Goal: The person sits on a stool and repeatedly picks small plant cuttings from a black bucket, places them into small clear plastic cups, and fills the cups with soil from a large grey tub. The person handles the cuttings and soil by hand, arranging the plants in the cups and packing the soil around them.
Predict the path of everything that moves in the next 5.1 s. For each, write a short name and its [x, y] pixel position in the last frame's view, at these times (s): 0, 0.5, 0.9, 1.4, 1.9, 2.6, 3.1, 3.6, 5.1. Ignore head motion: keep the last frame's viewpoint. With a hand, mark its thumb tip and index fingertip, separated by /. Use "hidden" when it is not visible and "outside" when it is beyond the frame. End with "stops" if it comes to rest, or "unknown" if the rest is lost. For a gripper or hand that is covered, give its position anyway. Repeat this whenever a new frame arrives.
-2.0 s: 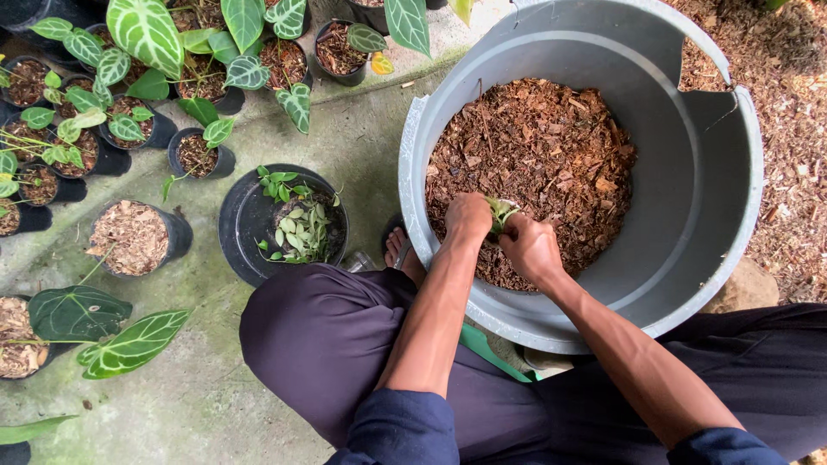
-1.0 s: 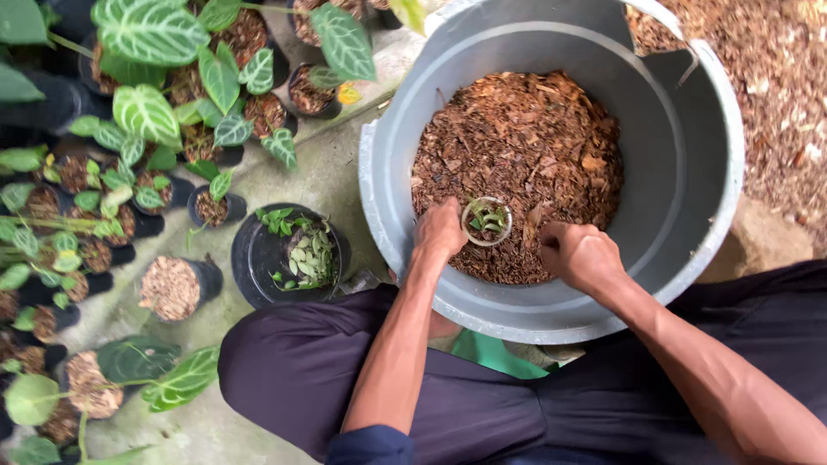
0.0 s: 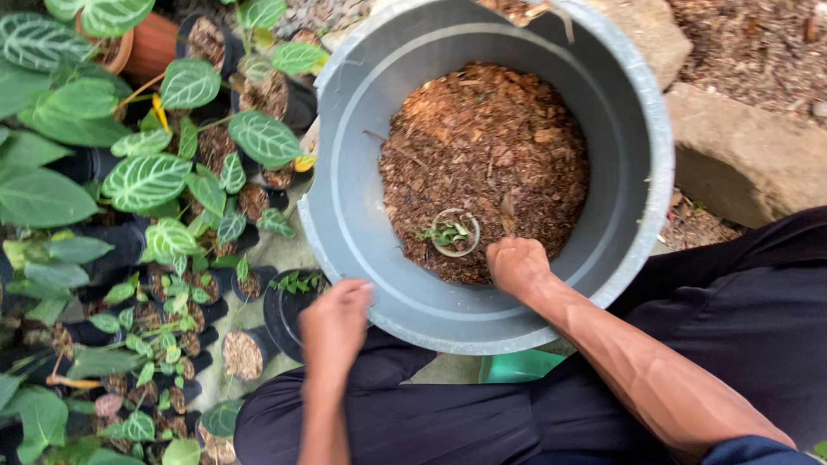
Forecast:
cutting with pale green oval leaves: [328, 295] [328, 295] [328, 295] [337, 291] [333, 293] [251, 323] [252, 311] [459, 252] [499, 206]
left hand: [363, 294]/[360, 288] [288, 330]/[285, 328] [323, 312]/[324, 310] [327, 286]/[330, 280] [325, 286]/[327, 279] [251, 343]/[248, 344] [272, 324]/[268, 303] [446, 271]/[455, 264] [446, 251]/[444, 245]
right hand: [498, 258]/[498, 262] [522, 252]/[529, 234] [552, 249]/[555, 229] [549, 247]/[554, 225] [535, 249]/[540, 228] [504, 250]/[508, 230] [443, 253]/[443, 242] [465, 265]/[453, 250] [492, 220]/[497, 221]

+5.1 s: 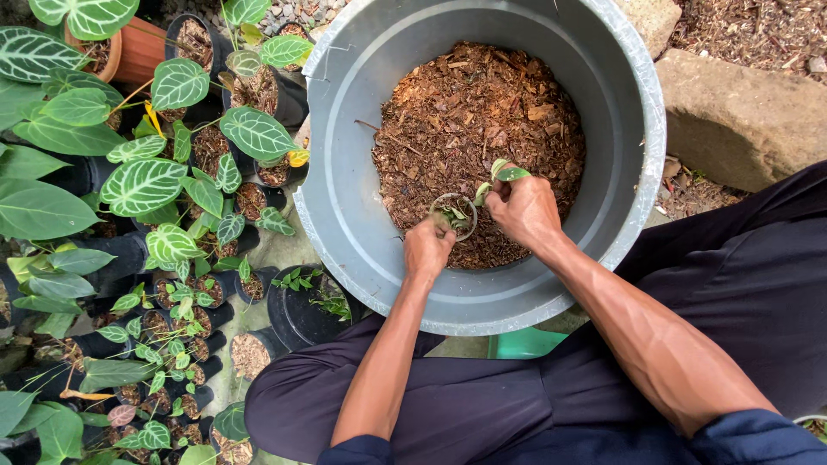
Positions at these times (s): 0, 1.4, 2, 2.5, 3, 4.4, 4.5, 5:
clear plastic cup with cuttings: [452, 217] [445, 223] [468, 209] [480, 203] [474, 201] [471, 201] [471, 202] [465, 209]
cutting with pale green oval leaves: [500, 178] [493, 185] [486, 128] [460, 120] stops
left hand: [449, 232]/[447, 227] [441, 241]/[436, 230] [444, 213]/[445, 216] [460, 217]/[456, 210] [453, 208]/[464, 206] [465, 222]/[443, 211] [466, 223]/[448, 216] [478, 232]/[435, 216]
right hand: [493, 193]/[498, 194] [491, 203]/[490, 205] [513, 136]/[510, 133] [515, 254]/[521, 236] [527, 229]/[519, 212] [492, 244]/[476, 228] [492, 248]/[473, 230] [492, 190]/[494, 178]

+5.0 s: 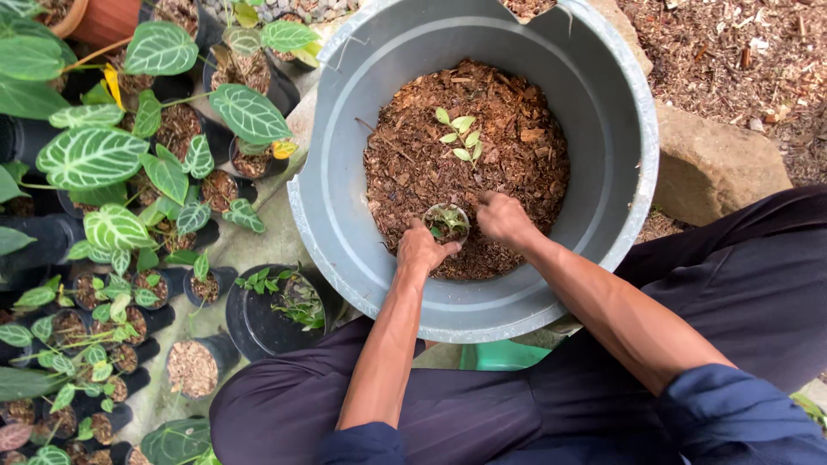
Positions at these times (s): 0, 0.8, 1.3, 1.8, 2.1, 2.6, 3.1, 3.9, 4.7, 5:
clear plastic cup with cuttings: [446, 225] [438, 232] [440, 230] [437, 232] [436, 232] [439, 231] [436, 230] [434, 233] [448, 210] [650, 151]
left hand: [459, 247]/[417, 228] [446, 251]/[414, 236] [445, 238]/[434, 232] [436, 249]/[431, 240] [435, 251]/[431, 241] [437, 250]/[432, 243] [407, 246]/[405, 242] [428, 248]/[422, 241] [387, 197]/[413, 198] [406, 244]/[404, 233]
right hand: [480, 207]/[480, 196] [472, 224]/[464, 211] [479, 262]/[459, 250] [471, 260]/[455, 235] [475, 265]/[453, 238] [472, 261]/[455, 240] [482, 229]/[475, 230] [461, 229]/[452, 220] [477, 201]/[474, 189] [746, 188]/[733, 169]

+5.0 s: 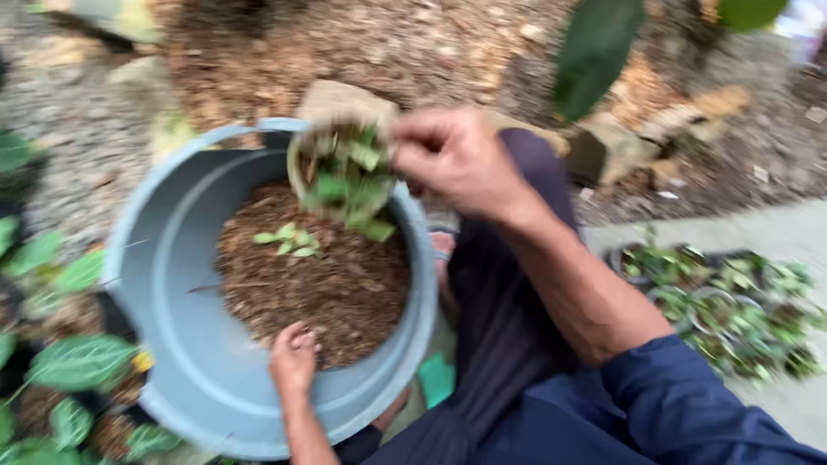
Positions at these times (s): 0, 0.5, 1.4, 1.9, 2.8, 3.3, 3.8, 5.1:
clear plastic cup with cuttings: [341, 171] [618, 247] [616, 306] hidden hidden hidden hidden hidden
left hand: [309, 333]/[303, 326] [305, 341]/[303, 342] [309, 348]/[301, 345] [167, 392]/[153, 364] outside outside [298, 461]/[286, 463] outside
right hand: [403, 156]/[393, 148] [641, 256]/[633, 255] [615, 326]/[600, 330] [582, 174]/[592, 170] [303, 313]/[276, 305] [398, 219]/[395, 214] [357, 247]/[352, 239] [386, 272]/[380, 268]

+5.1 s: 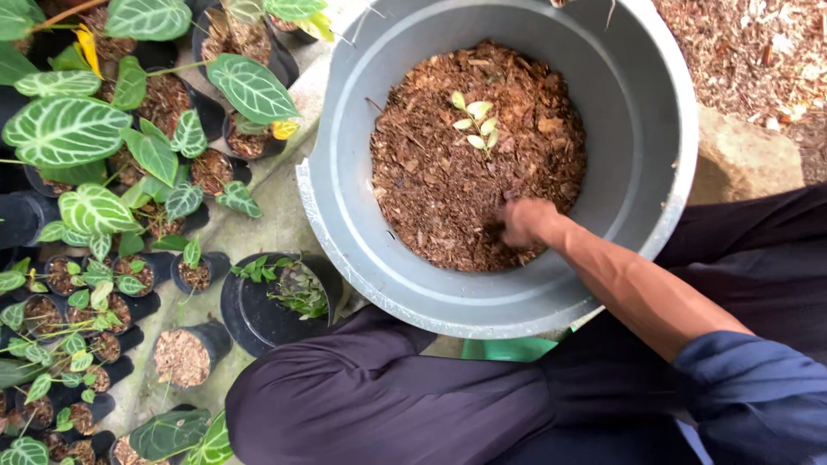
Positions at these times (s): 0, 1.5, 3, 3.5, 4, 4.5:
clear plastic cup without cuttings: hidden [397, 197] [460, 220] [438, 226] [441, 215] [460, 216]
left hand: [295, 387]/[299, 387] [372, 201]/[359, 199] [428, 214]/[431, 212] [413, 205]/[415, 216] [416, 205]/[419, 203] [435, 218]/[436, 212]
right hand: [520, 227]/[512, 218] [465, 211]/[459, 171] [513, 214]/[515, 209] [464, 187]/[450, 171] [520, 216]/[508, 216] [472, 195]/[462, 193]

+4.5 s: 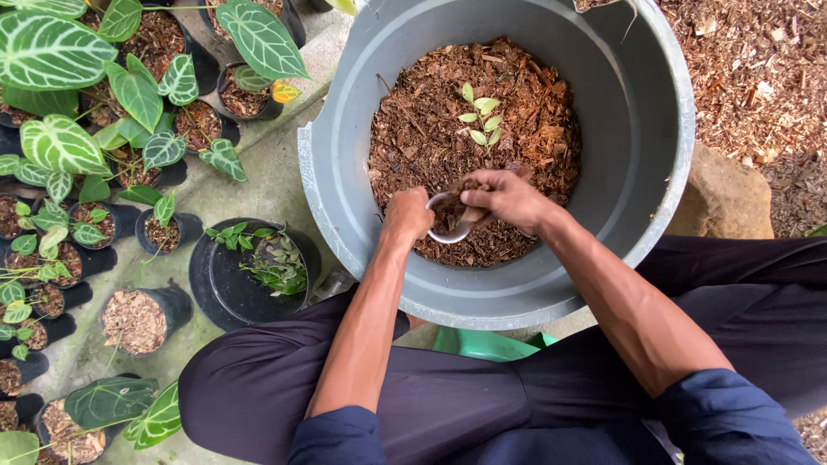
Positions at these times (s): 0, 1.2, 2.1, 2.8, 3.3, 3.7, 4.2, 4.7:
left hand: [423, 216]/[424, 210] [417, 213]/[426, 218] [423, 216]/[431, 200] [424, 228]/[433, 208] [415, 212]/[423, 210] [413, 213]/[418, 213] [431, 234]/[424, 212] [415, 222]/[423, 214]
right hand: [465, 196]/[455, 193] [462, 213]/[452, 197] [495, 200]/[482, 202] [485, 236]/[471, 226] [473, 209]/[461, 202] [466, 213]/[467, 204] [463, 198]/[462, 181] [464, 223]/[446, 216]

